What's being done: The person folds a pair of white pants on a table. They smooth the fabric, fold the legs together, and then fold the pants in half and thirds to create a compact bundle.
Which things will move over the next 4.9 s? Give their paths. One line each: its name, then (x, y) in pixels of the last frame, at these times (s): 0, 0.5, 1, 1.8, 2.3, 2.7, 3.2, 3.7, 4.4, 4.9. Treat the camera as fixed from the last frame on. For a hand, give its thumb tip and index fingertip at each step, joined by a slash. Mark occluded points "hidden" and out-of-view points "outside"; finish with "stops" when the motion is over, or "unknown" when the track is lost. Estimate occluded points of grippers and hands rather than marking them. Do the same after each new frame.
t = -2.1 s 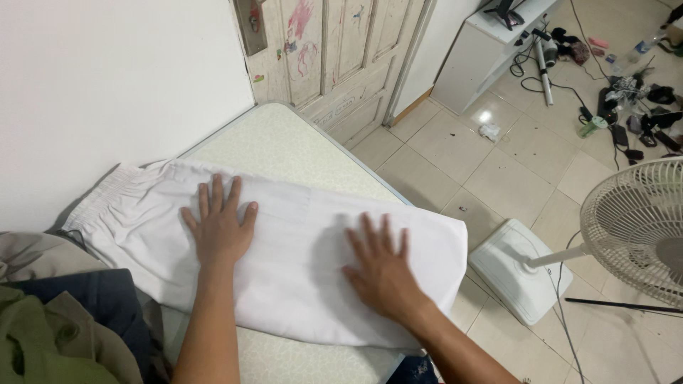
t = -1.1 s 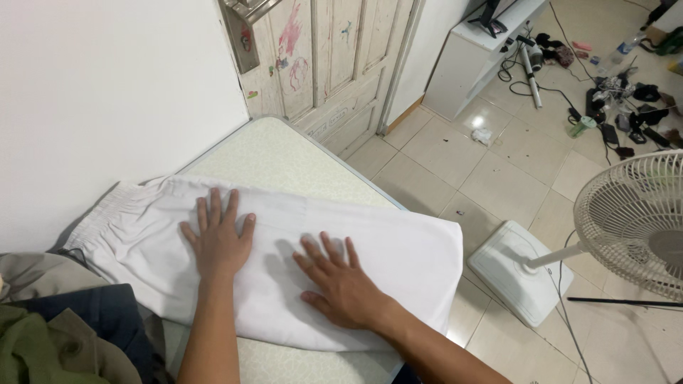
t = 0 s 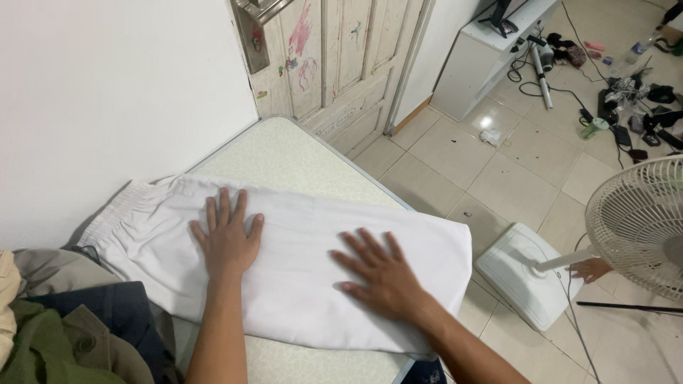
white pants: (297, 267) (297, 267) (297, 267) (297, 267) (297, 267) (307, 260) (307, 268) (305, 267) (283, 272) (283, 256)
left hand: (261, 217)/(241, 192) (262, 216)/(243, 192) (263, 216)/(243, 191) (260, 218)/(240, 192) (257, 218)/(236, 193) (255, 216)/(232, 191) (257, 218)/(233, 193) (242, 215)/(256, 209) (244, 248)/(228, 220) (187, 233)/(156, 219)
right hand: (342, 287)/(335, 253) (312, 318)/(295, 284) (343, 247)/(356, 207) (309, 296)/(303, 259) (443, 284)/(457, 259) (458, 310)/(433, 325) (494, 306)/(477, 288) (372, 311)/(372, 281) (377, 295)/(370, 270) (358, 311)/(350, 278)

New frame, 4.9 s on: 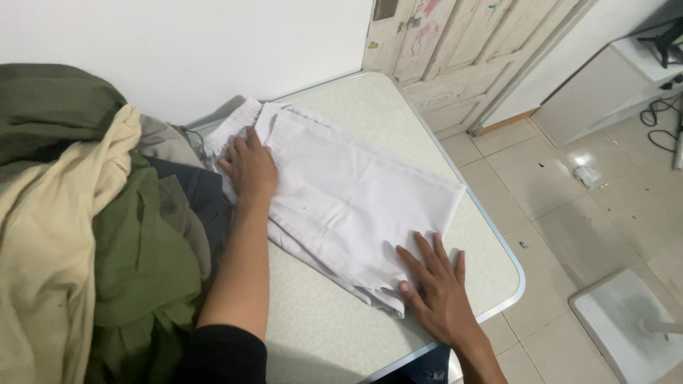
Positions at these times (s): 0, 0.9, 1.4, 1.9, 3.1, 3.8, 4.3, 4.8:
white pants: (341, 205) (344, 191) (355, 207) (363, 204) (356, 194) stops
left hand: (267, 150)/(247, 127) (257, 147)/(247, 120) (282, 167)/(255, 137) (361, 193)/(353, 161) (335, 170)/(318, 137) (343, 176)/(326, 145) (363, 193)/(359, 162) (346, 173)/(338, 145)
right hand: (399, 282)/(400, 250) (386, 290)/(394, 238) (431, 261)/(435, 261) (405, 252)/(411, 217) (429, 250)/(446, 218) stops

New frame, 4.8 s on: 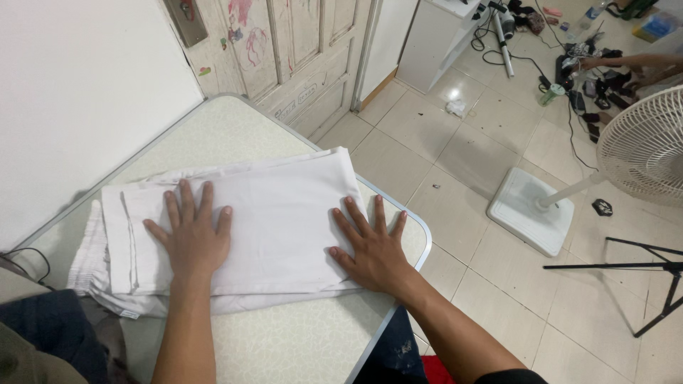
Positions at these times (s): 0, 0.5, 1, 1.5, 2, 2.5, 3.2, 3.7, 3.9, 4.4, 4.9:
white pants: (235, 233) (235, 233) (263, 221) (255, 226) stops
left hand: (227, 211)/(206, 187) (202, 201)/(176, 177) (262, 211)/(241, 185) (226, 213)/(198, 192) (229, 209)/(205, 183) (232, 210)/(208, 184) (203, 211)/(184, 186) (238, 215)/(217, 188) (214, 219)/(185, 193) (200, 237)/(161, 220) (186, 256)/(156, 233)
right hand: (332, 251)/(337, 213) (334, 249)/(339, 212) (281, 228)/(276, 192) (325, 196)/(330, 164) (326, 194)/(330, 164) (324, 195)/(329, 165) (323, 195)/(327, 165) (323, 197)/(329, 165) (322, 196)/(329, 165) (256, 227)/(245, 193) (212, 268)/(189, 239)

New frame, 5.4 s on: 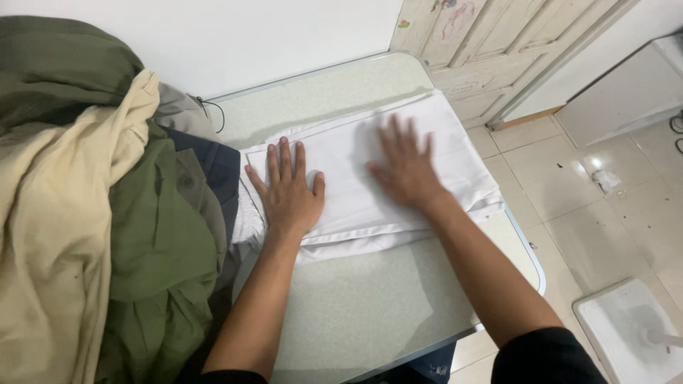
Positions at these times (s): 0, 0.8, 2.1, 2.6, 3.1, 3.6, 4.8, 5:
white pants: (363, 179) (363, 179) (363, 179) (363, 179) (379, 234) (381, 198) (381, 209) (381, 209)
left hand: (319, 176)/(297, 145) (325, 171)/(305, 139) (327, 171)/(306, 139) (338, 180)/(320, 146) (319, 178)/(319, 148) (301, 145)/(299, 124) (364, 211)/(352, 172) (371, 187)/(363, 163)
right hand: (365, 163)/(377, 120) (353, 206)/(345, 173) (352, 204)/(340, 176) (442, 181)/(454, 153) (464, 190)/(468, 154) (492, 142)/(492, 144) (425, 213)/(439, 168) (441, 202)/(465, 164)

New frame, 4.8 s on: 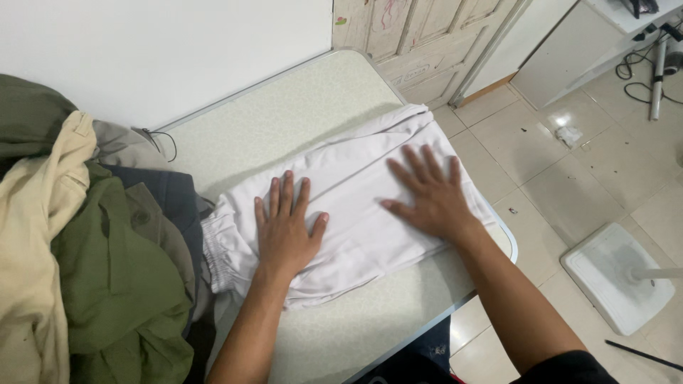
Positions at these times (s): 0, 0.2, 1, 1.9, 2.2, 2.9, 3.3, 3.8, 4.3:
white pants: (341, 211) (341, 211) (340, 206) (353, 212) (352, 209) (340, 197) stops
left hand: (325, 215)/(306, 178) (328, 190)/(316, 167) (375, 119)/(365, 110) (423, 97)/(417, 93) (425, 76)/(410, 78) (322, 178)/(312, 148) stops
right hand: (384, 204)/(389, 158) (398, 190)/(415, 149) (398, 190)/(413, 151) (401, 189)/(419, 150) stops

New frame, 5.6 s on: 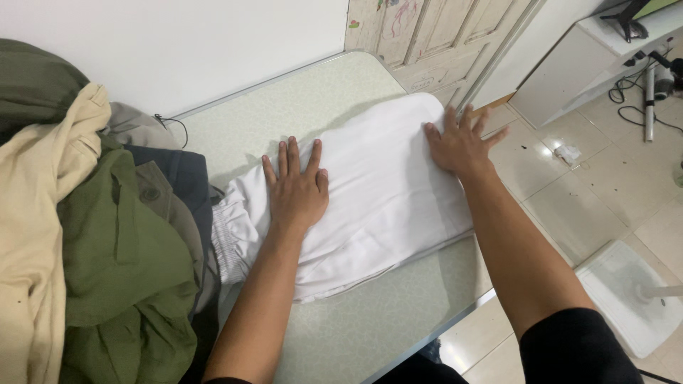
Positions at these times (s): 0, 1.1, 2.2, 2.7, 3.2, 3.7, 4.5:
white pants: (347, 199) (347, 199) (356, 222) (351, 224) (345, 219) (363, 253) (353, 248)
left hand: (323, 173)/(316, 142) (324, 173)/(314, 140) (349, 178)/(353, 142) (361, 184)/(349, 154) (317, 154)/(286, 123) (344, 199)/(319, 165) (317, 148)/(312, 122)
right hand: (427, 124)/(451, 106) (445, 176)/(447, 147) (398, 247)/(412, 197) (372, 271)/(363, 223) (377, 271)/(366, 225) (378, 226)/(362, 186) (361, 242)/(359, 199)

